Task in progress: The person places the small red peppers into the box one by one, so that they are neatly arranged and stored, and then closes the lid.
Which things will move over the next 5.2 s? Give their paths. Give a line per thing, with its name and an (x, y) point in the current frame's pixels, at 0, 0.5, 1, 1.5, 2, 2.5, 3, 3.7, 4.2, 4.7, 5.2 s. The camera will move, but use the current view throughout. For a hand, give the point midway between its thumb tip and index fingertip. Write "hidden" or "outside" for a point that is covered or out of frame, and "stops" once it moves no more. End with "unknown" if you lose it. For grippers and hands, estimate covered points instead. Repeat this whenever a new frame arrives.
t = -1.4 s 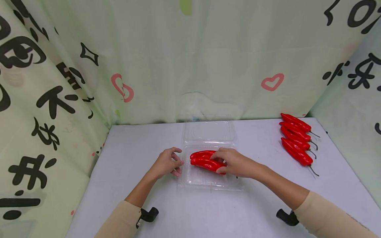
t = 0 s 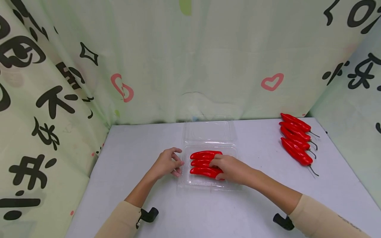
right hand: (218, 173) (218, 174) (217, 174) (217, 173) (218, 173) (223, 170) (236, 162) (269, 155) (289, 151) (300, 152) (302, 153)

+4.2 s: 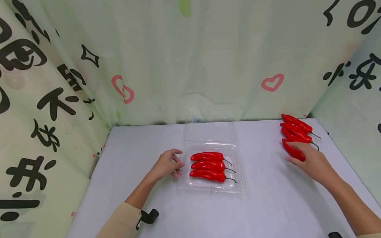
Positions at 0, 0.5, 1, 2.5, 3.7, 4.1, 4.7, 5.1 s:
red chili pepper: (296, 153) (296, 153) (296, 152) (295, 154) (286, 150) (276, 150) (257, 151) (247, 151)
right hand: (290, 152) (301, 153) (303, 154) (301, 157) (292, 153) (281, 153) (264, 154) (255, 154)

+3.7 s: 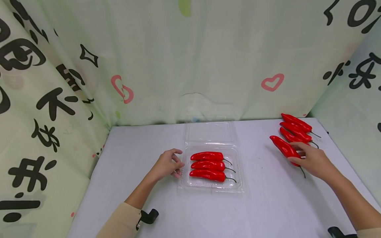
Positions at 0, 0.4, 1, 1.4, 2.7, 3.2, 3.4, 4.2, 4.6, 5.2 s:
red chili pepper: (286, 150) (276, 149) (257, 150) (248, 151) (216, 167) (209, 173) (208, 174) (205, 180) stops
right hand: (292, 153) (281, 153) (264, 154) (255, 154) (223, 167) (218, 173) (217, 175) (215, 180) stops

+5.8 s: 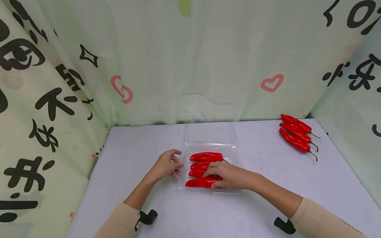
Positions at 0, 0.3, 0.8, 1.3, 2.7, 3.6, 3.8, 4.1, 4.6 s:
right hand: (212, 182) (212, 182) (213, 183) (213, 182) (237, 158) (278, 141) (287, 139) (295, 138) (299, 140)

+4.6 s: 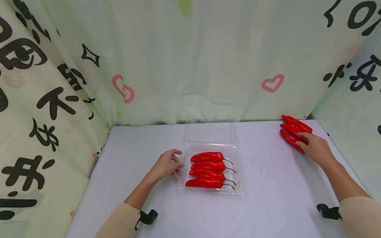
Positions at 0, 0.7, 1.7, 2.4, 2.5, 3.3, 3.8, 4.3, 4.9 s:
red chili pepper: (293, 141) (292, 143) (290, 144) (289, 143) (289, 144) (286, 141) (280, 139) (268, 139) (253, 139)
right hand: (300, 141) (298, 142) (296, 145) (293, 145) (294, 146) (293, 144) (286, 141) (274, 141) (260, 141)

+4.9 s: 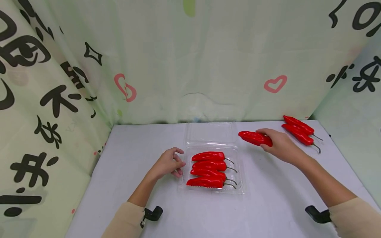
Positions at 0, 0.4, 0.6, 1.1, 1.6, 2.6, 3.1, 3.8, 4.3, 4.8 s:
red chili pepper: (255, 139) (244, 139) (239, 141) (230, 144) (219, 146) (207, 153) stops
right hand: (262, 141) (252, 141) (246, 142) (238, 144) (227, 147) (216, 153) (215, 154) stops

